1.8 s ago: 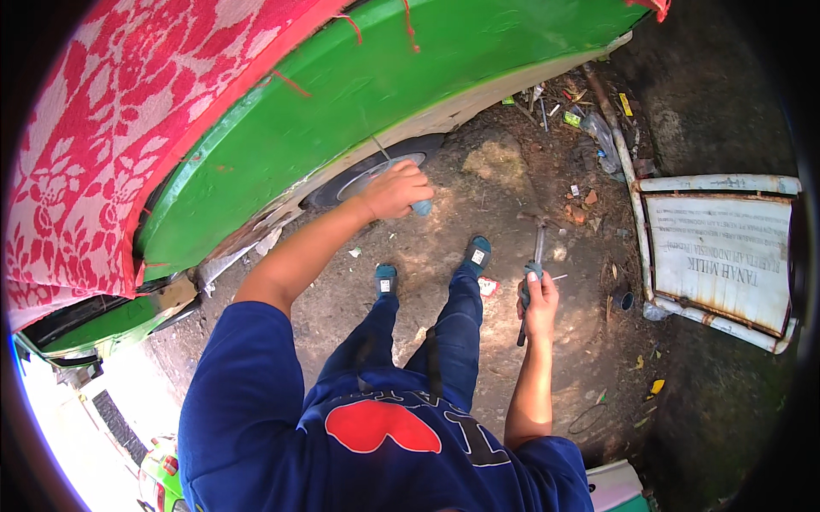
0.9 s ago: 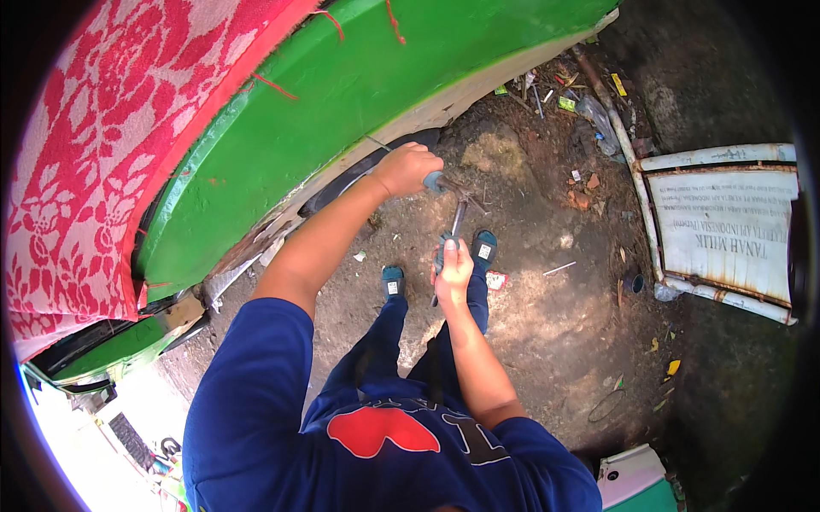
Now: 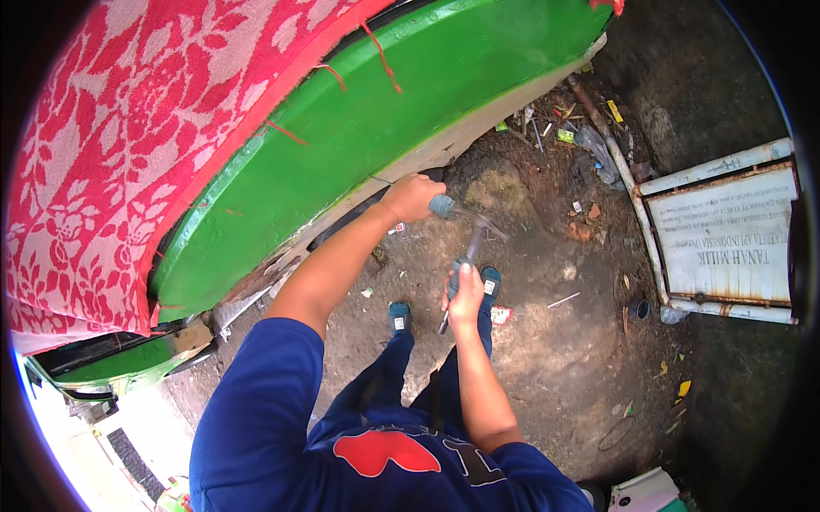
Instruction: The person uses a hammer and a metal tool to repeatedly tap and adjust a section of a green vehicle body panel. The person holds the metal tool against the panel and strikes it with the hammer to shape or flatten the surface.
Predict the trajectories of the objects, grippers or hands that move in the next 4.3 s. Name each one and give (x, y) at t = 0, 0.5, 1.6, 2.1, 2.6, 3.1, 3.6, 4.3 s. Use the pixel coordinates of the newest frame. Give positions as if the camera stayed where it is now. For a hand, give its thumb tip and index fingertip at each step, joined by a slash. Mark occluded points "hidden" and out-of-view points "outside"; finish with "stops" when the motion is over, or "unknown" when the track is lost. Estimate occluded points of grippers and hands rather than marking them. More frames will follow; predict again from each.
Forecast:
claw hammer with teal-wrapped metal handle: (466, 260) (493, 263) (486, 217) (475, 224) (505, 224) (508, 235) (511, 245) (508, 249)
metal chisel with teal-wrapped handle: (418, 196) (416, 199) (423, 173) (419, 172) (420, 196) (423, 204) (412, 206) (413, 206)
left hand: (433, 204)/(435, 200) (435, 212)/(435, 207) (447, 178)/(443, 173) (438, 176)/(436, 169) (441, 204)/(440, 198) (438, 220)/(439, 212) (431, 223)/(431, 215) (430, 226)/(430, 218)
right hand: (469, 263)/(455, 271) (492, 265)/(473, 271) (498, 214)/(482, 231) (479, 222)/(470, 242) (510, 225)/(491, 240) unknown

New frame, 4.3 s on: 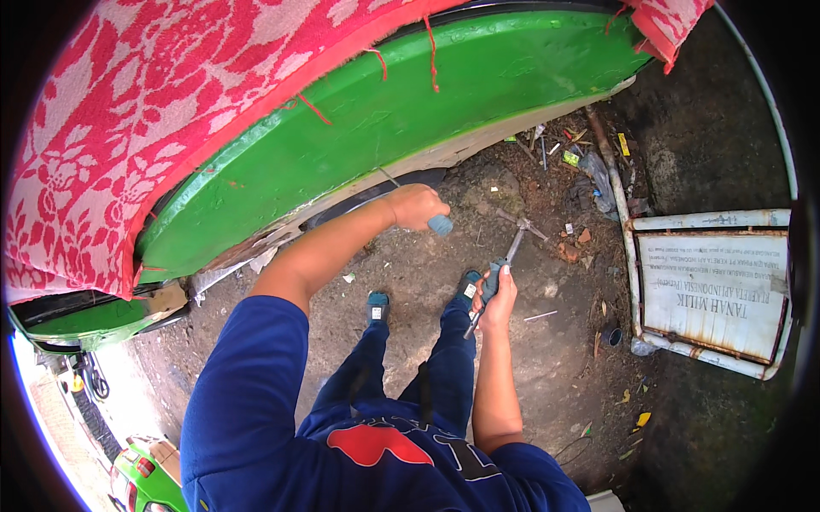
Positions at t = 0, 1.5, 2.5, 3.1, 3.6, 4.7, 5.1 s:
claw hammer with teal-wrapped metal handle: (505, 262) (441, 282) (482, 250) (493, 238) (504, 233) (476, 230) (481, 225)
metal chisel with teal-wrapped handle: (418, 204) (415, 194) (428, 190) (433, 183) (430, 182) (420, 174) (419, 176)
left hand: (431, 226)/(432, 218) (433, 216)/(435, 207) (451, 205)/(450, 198) (453, 193)/(452, 186) (450, 191)/(449, 184) (445, 185)/(441, 176) (440, 187)/(436, 180)
right hand: (508, 265)/(488, 274) (445, 288)/(430, 292) (489, 251)/(466, 262) (500, 237)/(477, 250) (502, 231)/(480, 246) (488, 228)/(467, 245) (492, 225)/(471, 243)

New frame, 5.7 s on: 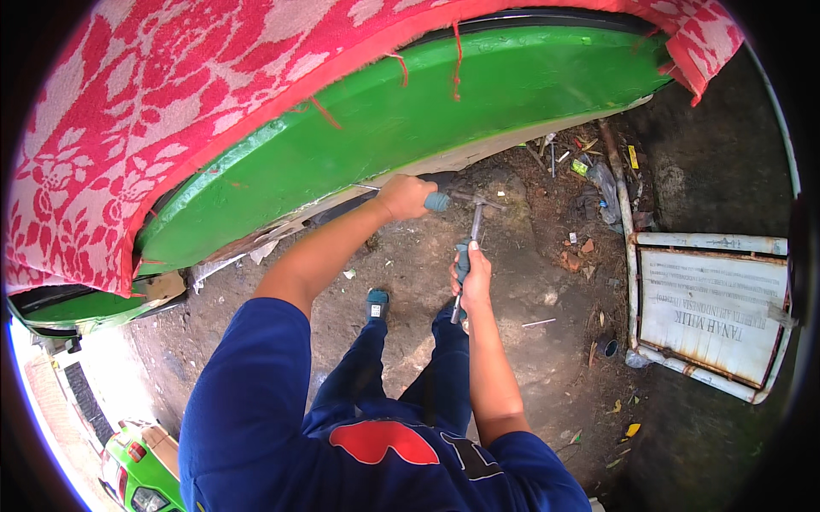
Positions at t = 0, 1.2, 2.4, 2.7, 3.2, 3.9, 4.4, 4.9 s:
claw hammer with teal-wrapped metal handle: (470, 244) (497, 282) (564, 235) (494, 250) (402, 281) (386, 300) (397, 291) (396, 287)
metal chisel with teal-wrapped handle: (407, 196) (416, 196) (377, 230) (331, 257) (279, 279) (287, 256) stops
left hand: (429, 203)/(427, 196) (441, 207)/(440, 202) (378, 244)/(382, 220) (339, 267)/(333, 248) (286, 287)/(279, 269) (290, 263)/(289, 248) (291, 260)/(291, 245) (288, 257)/(288, 241)
right hand: (476, 237)/(458, 255) (504, 281)/(481, 296) (575, 238)/(552, 262) (486, 266)/(483, 270) (391, 292)/(399, 294) (372, 308)/(384, 314) (384, 299)/(393, 308) (384, 296)/(394, 306)

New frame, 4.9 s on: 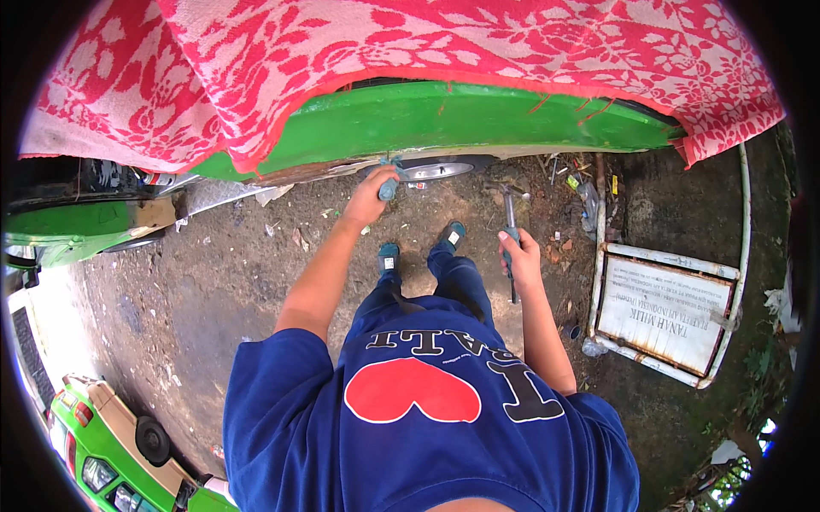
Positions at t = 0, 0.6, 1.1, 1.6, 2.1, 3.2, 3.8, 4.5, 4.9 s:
claw hammer with teal-wrapped metal handle: (511, 229) (514, 228) (442, 186) (442, 178) (432, 190) (480, 212) (461, 195) (460, 193) (435, 192)
metal chisel with teal-wrapped handle: (387, 186) (388, 187) (394, 151) (397, 153) (383, 167) (400, 184) (400, 160) (406, 163) (389, 168)
left hand: (385, 193)/(396, 178) (384, 195)/(395, 180) (402, 159)/(401, 142) (405, 158)/(403, 141) (392, 175)/(392, 159) (400, 190)/(408, 175) (407, 167)/(409, 153) (413, 168)/(413, 154) (399, 174)/(398, 162)
right hand: (501, 234)/(504, 243) (504, 234)/(506, 242) (446, 198)/(449, 183) (445, 187)/(446, 176) (438, 199)/(440, 186) (480, 221)/(478, 211) (461, 206)/(462, 193) (456, 203)/(458, 191) (441, 204)/(443, 190)

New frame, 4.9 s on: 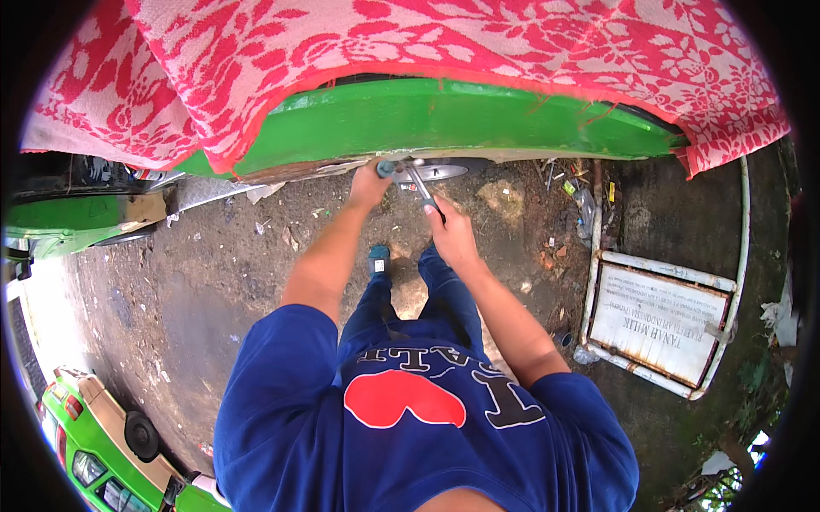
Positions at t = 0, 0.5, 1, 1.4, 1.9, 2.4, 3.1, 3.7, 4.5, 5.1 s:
claw hammer with teal-wrapped metal handle: (427, 196) (466, 215) (479, 229) (463, 206) (442, 191) (454, 190) (473, 180) (486, 212) (509, 248) (462, 217)
metal chisel with teal-wrapped handle: (382, 169) (392, 191) (397, 183) (399, 163) (407, 159) (403, 153) (362, 171) (341, 182) (338, 237) (340, 206)
left hand: (392, 175)/(391, 163) (393, 197)/(400, 183) (399, 188)/(406, 176) (407, 171)/(409, 158) (413, 166)/(414, 155) (411, 160)/(411, 146) (374, 176)/(376, 166) (354, 188)/(354, 177) (352, 236)/(347, 225) (346, 209)/(348, 200)
right hand: (433, 209)/(436, 195) (464, 225)/(464, 214) (477, 237)/(478, 226) (462, 220)/(462, 207) (446, 204)/(450, 191) (443, 201)/(447, 187) (470, 191)/(471, 178) (485, 227)/(486, 213) (508, 260)/(504, 245) (458, 228)/(460, 216)

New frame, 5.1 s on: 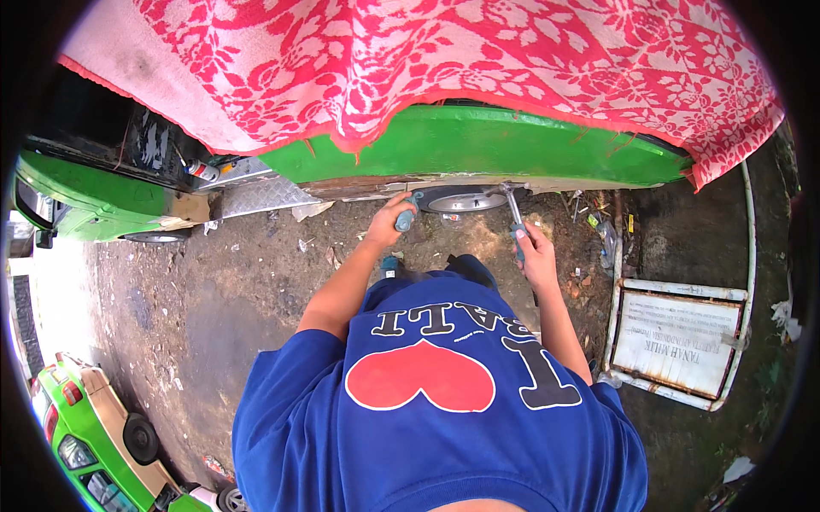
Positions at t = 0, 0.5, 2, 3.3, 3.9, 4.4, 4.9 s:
claw hammer with teal-wrapped metal handle: (519, 224) (500, 225) (465, 194) hidden (484, 210) (498, 219) (494, 222)
metal chisel with teal-wrapped handle: (406, 216) (404, 207) (401, 175) (408, 205) (408, 185) (412, 204) (411, 200)
left hand: (411, 220)/(414, 211) (408, 210)/(410, 202) (408, 180)/(404, 166) (406, 208)/(416, 194) (403, 194)/(411, 181) (407, 205)/(418, 192) (407, 203)/(417, 190)
right hand: (517, 232)/(516, 224) (498, 234)/(500, 229) (469, 207)/(472, 186) unknown

